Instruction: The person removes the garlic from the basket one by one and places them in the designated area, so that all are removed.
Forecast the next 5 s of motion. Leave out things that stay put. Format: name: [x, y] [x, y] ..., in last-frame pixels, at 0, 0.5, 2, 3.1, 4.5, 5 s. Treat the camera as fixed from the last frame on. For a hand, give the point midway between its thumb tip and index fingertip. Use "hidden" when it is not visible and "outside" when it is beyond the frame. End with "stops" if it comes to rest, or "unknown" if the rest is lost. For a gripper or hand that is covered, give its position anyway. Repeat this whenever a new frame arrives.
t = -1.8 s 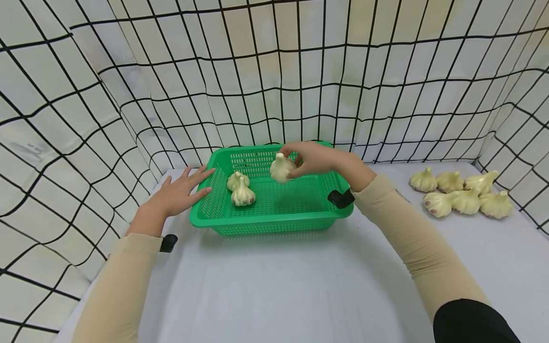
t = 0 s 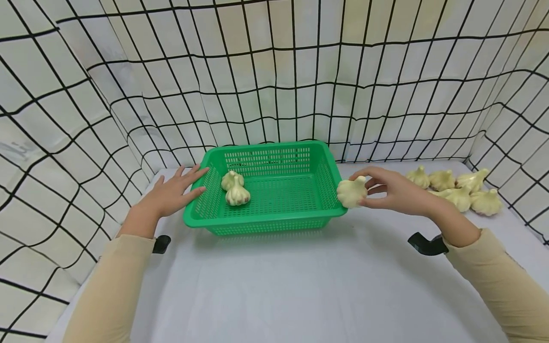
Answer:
white garlic bulb: [351, 192] [373, 199] [441, 225] [444, 230] [440, 229] [440, 229]
right hand: [342, 193] [363, 199] [429, 220] [434, 225] [443, 211] [434, 190]

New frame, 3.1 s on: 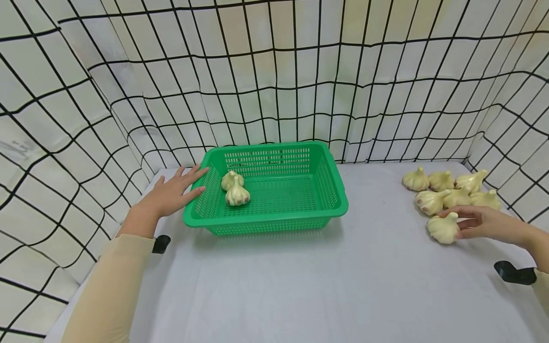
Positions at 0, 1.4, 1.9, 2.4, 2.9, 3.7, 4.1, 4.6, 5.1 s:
right hand: [434, 224] [442, 211] [433, 190] [402, 169] [360, 151] [290, 137] [268, 137] [246, 154] [230, 185]

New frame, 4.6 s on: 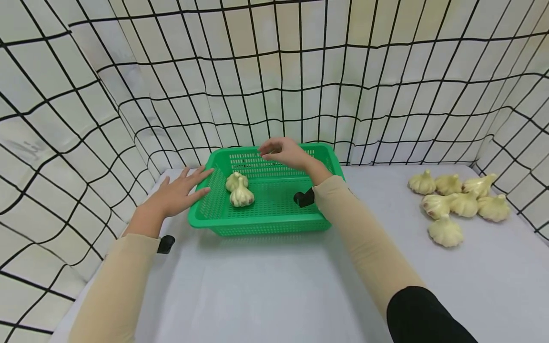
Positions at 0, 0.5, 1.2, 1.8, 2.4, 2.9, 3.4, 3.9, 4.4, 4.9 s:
white garlic bulb with purple marks: [242, 196] [242, 196] [240, 198] [241, 200] [252, 194] [260, 183] [273, 180] [291, 176] [315, 174] [344, 177]
right hand: [250, 155] [235, 186] [229, 194] [232, 199] [242, 190] [250, 181] [263, 179] [283, 178] [306, 176] [334, 179]

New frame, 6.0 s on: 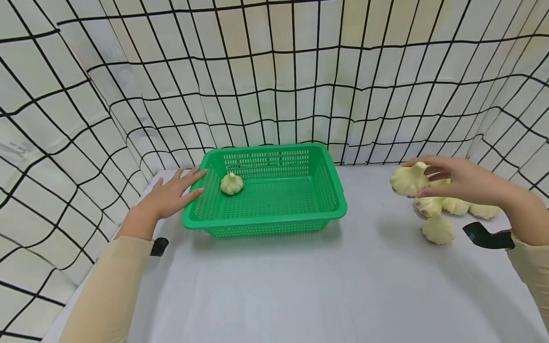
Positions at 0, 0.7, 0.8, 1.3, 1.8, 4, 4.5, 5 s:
white garlic bulb with purple marks: [409, 180] [459, 197] [464, 200] [476, 219] [475, 222] stops
right hand: [399, 182] [446, 196] [451, 199] [465, 218] [466, 223] unknown

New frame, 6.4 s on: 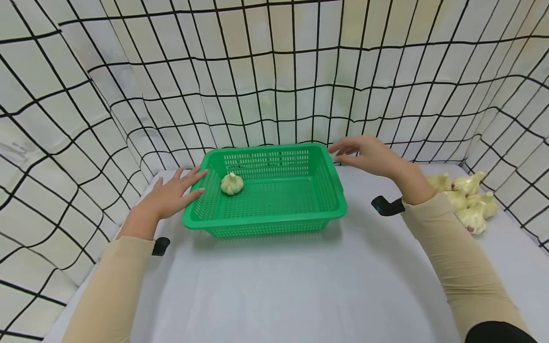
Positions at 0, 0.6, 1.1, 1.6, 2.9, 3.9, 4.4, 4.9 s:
small white garlic bulb: [232, 184] [232, 184] [232, 184] [232, 184] [231, 186] [229, 196] [228, 198] [227, 193]
right hand: [322, 156] [283, 151] [259, 142] [236, 155] [222, 184] [217, 193] stops

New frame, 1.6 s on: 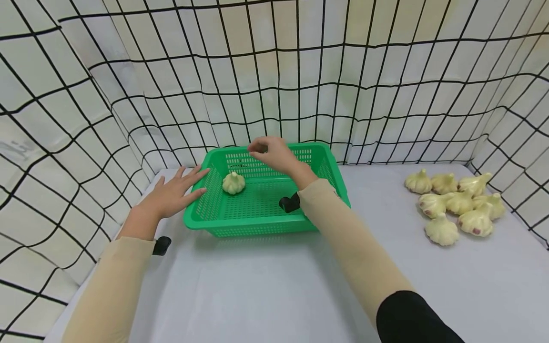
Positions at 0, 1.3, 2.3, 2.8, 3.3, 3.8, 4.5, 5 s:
small white garlic bulb: [233, 183] [233, 186] [231, 196] [230, 197] [229, 193] [236, 188] [245, 183] [260, 184]
right hand: [238, 155] [224, 184] [219, 192] [216, 195] [215, 191] [222, 186] [232, 181] [247, 182]

